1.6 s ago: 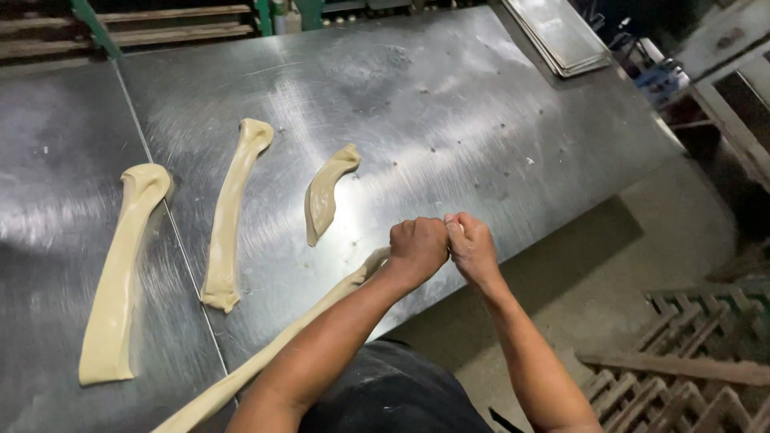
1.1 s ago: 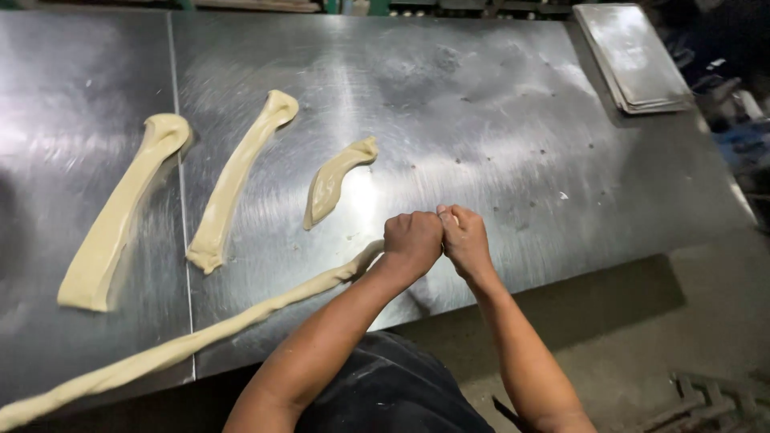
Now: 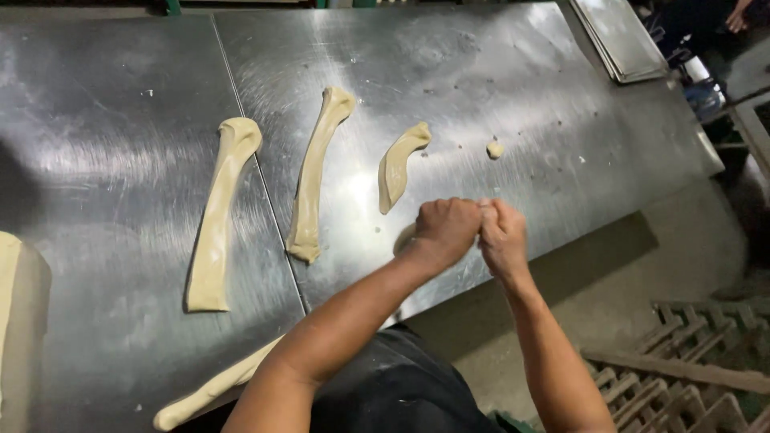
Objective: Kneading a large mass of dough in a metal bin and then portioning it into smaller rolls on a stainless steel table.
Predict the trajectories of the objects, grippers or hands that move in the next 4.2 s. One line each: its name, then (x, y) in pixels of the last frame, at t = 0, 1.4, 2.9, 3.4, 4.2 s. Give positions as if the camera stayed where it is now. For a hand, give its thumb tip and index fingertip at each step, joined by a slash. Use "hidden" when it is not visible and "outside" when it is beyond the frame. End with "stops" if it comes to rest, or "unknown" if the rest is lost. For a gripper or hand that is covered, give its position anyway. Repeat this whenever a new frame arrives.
long dough rope: (267, 354) (357, 300) (264, 351) (346, 307) (301, 336)
left hand: (476, 212)/(468, 220) (383, 234)/(384, 193) (450, 218)/(447, 216) (373, 228)/(372, 185) (303, 215)/(305, 216)
right hand: (490, 203)/(488, 216) (436, 241)/(438, 238) (446, 201)/(434, 198) (427, 212)/(425, 191) (339, 276)/(350, 281)

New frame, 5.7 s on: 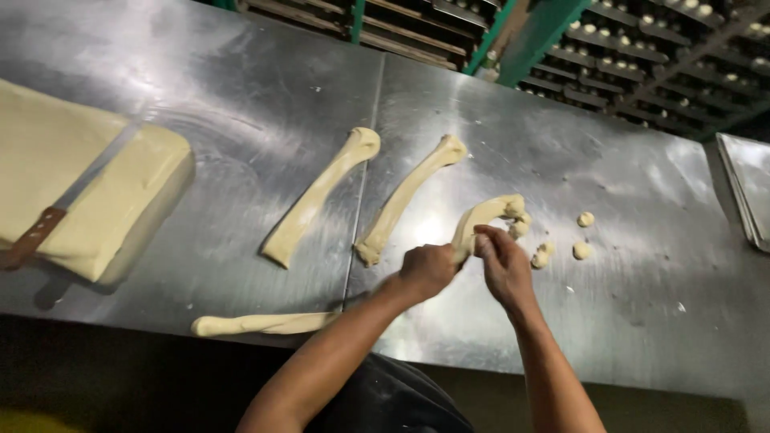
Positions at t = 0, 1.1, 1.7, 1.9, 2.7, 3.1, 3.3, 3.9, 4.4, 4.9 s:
long dough rope: (322, 320) (235, 320) (286, 322) (314, 318) (313, 312) (402, 273) (382, 278) (319, 290) (306, 296) (277, 295)
left hand: (461, 261)/(454, 265) (464, 274)/(464, 265) (400, 246)/(404, 230) (427, 280)/(426, 254) (365, 260)/(367, 239) (400, 287)/(393, 285) (436, 285)/(432, 283) (417, 265)/(432, 232) (429, 262)/(424, 265) (365, 254)/(387, 225)
right hand: (482, 237)/(477, 229) (471, 241)/(457, 240) (450, 270)/(457, 247) (438, 274)/(439, 261) (403, 279)/(401, 272) (426, 266)/(432, 255) (458, 251)/(452, 253) (436, 262)/(442, 248) (439, 240)/(434, 248) (364, 263)/(389, 235)

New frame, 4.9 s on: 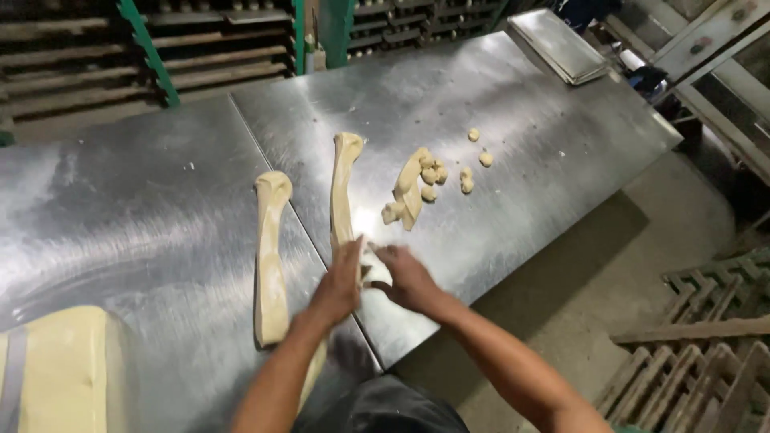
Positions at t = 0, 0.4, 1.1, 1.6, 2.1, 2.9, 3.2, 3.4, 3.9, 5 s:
long dough rope: (315, 363) (316, 364) (316, 366) (326, 345) (319, 351) (349, 317) (338, 338) (328, 355) (336, 350) (377, 312)
left hand: (358, 275)/(360, 240) (418, 254)/(412, 252) (393, 261)/(387, 238) (393, 256)/(389, 262) (311, 284)/(309, 260) (401, 261)/(399, 267) (359, 260)/(356, 254) (398, 260)/(389, 227) (392, 281)/(390, 285) (403, 235)/(392, 210)
right hand: (368, 283)/(371, 247) (417, 230)/(412, 231) (407, 254)/(399, 244) (395, 232)/(390, 234) (349, 291)/(346, 276) (403, 243)/(409, 258) (413, 264)/(407, 262) (412, 257)/(401, 227) (392, 255)/(388, 262) (428, 181)/(423, 158)

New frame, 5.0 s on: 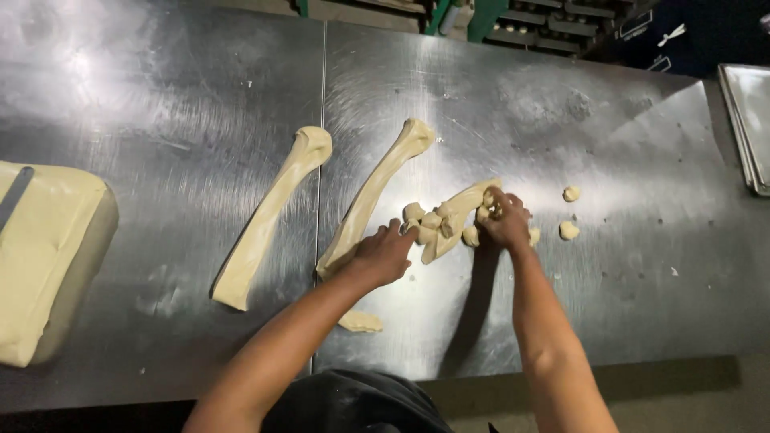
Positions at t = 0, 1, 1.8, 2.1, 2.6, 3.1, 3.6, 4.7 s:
long dough rope: (355, 321) (355, 321) (324, 310) (331, 310) (331, 310) (331, 310) (323, 310) (369, 339)
bunch of dough balls: (493, 204) (389, 240) hidden hidden outside stops
bunch of dough balls: hidden hidden (399, 237) (399, 237) (402, 241) outside outside outside
left hand: (408, 266)/(413, 232) (374, 217)/(386, 223) (19, 102)/(28, 103) (26, 273)/(16, 269) (30, 430)/(32, 427) (5, 329)/(6, 322) (218, 347)/(217, 327) (309, 365)/(307, 343)
right hand: (481, 216)/(490, 188) (381, 253)/(385, 233) (309, 322)/(315, 302) (383, 266)/(424, 239) (397, 226)/(398, 225) (83, 196)/(100, 126) (332, 335)/(331, 314) (417, 355)/(420, 338)

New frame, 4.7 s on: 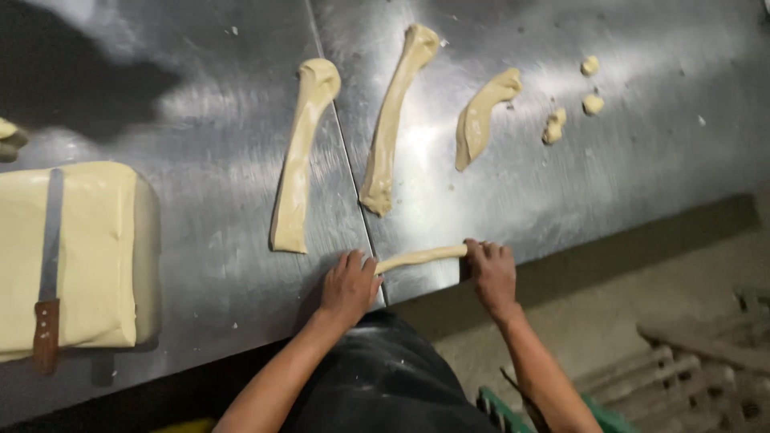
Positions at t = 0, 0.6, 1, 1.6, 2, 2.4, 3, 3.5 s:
long dough rope: (419, 256) (473, 271) (375, 276) (407, 245) (390, 266) (472, 205) (401, 232) (474, 195)
left hand: (379, 283)/(372, 264) (458, 288)/(457, 278) (441, 279)/(440, 273) (469, 236)/(464, 239) (443, 239)/(444, 195) (472, 226)/(468, 227) (406, 208)/(403, 207) (478, 212)/(465, 216)
right hand: (470, 255)/(469, 240) (491, 277)/(495, 268) (442, 255)/(448, 254) (482, 236)/(478, 254) (479, 244)/(479, 221) (484, 207)/(476, 200) (443, 316)/(445, 319) (504, 186)/(503, 182)

